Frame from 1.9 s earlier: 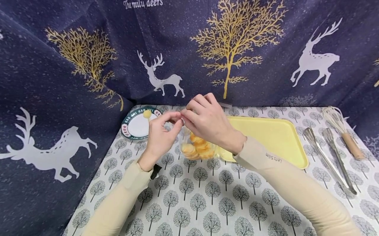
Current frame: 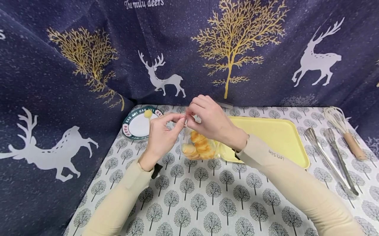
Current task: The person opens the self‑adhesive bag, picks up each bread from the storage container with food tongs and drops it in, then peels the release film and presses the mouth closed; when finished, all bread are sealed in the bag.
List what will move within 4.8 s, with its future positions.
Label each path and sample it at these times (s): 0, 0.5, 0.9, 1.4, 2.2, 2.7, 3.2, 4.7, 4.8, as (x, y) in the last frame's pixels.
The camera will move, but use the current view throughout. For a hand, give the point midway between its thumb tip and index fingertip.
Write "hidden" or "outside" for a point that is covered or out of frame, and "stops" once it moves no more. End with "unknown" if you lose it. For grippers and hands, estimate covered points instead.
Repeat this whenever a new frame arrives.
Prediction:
thin translucent release film strip: (223, 105) (225, 106) (225, 106) hidden hidden (187, 115) (194, 106) (196, 104) (198, 104)
left hand: (184, 118) (184, 119) (184, 118) (183, 116) (183, 118) (178, 117) (177, 114) stops
right hand: (189, 115) (190, 115) (187, 114) (186, 116) (186, 117) (191, 110) (197, 104) (199, 108) (202, 108)

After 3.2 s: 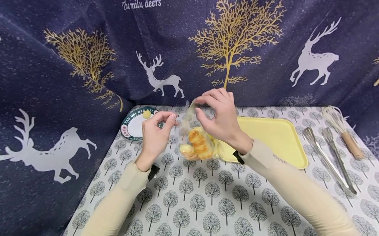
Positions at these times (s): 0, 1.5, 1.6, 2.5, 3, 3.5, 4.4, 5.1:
thin translucent release film strip: (192, 106) (194, 105) (196, 104) (220, 104) (240, 103) (280, 106) hidden hidden
left hand: (175, 115) (174, 115) (173, 115) (166, 115) (164, 114) (166, 113) (166, 114) (161, 113)
right hand: (195, 105) (197, 108) (200, 108) (244, 100) (275, 96) (318, 99) (246, 121) (221, 115)

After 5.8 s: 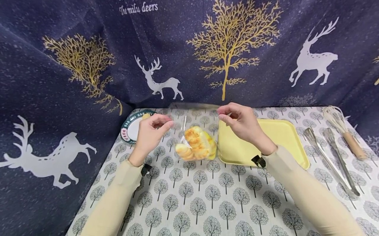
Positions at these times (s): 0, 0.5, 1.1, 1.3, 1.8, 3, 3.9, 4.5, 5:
left hand: (171, 121) (165, 121) (163, 120) (162, 121) (164, 123) (209, 124) (189, 131) (179, 131) (174, 131)
right hand: (218, 115) (220, 112) (220, 111) (221, 113) (219, 117) (210, 122) (213, 125) (215, 124) (216, 123)

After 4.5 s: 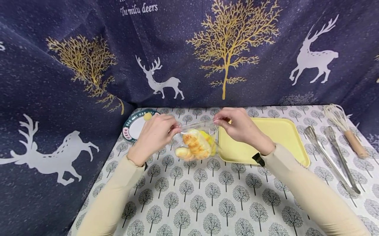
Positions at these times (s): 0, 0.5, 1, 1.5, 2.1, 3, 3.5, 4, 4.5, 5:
left hand: (179, 130) (174, 130) (172, 130) (169, 130) (166, 129) (165, 128) (165, 127) (164, 124) (163, 120) (162, 118)
right hand: (214, 123) (215, 122) (216, 122) (217, 122) (218, 121) (218, 121) (219, 120) (220, 119) (222, 116) (221, 116)

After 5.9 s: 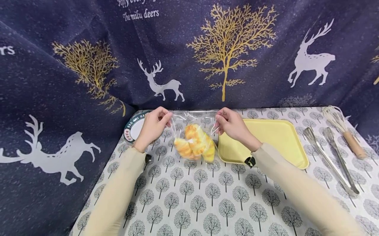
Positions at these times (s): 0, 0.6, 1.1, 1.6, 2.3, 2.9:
clear plastic bag of bread rolls: (195, 138) (197, 139) (199, 142) (200, 146) (211, 147) hidden
left hand: (170, 115) (179, 116) (181, 135) (184, 144) (198, 151) unknown
right hand: (216, 118) (218, 118) (219, 119) (218, 123) (231, 124) unknown

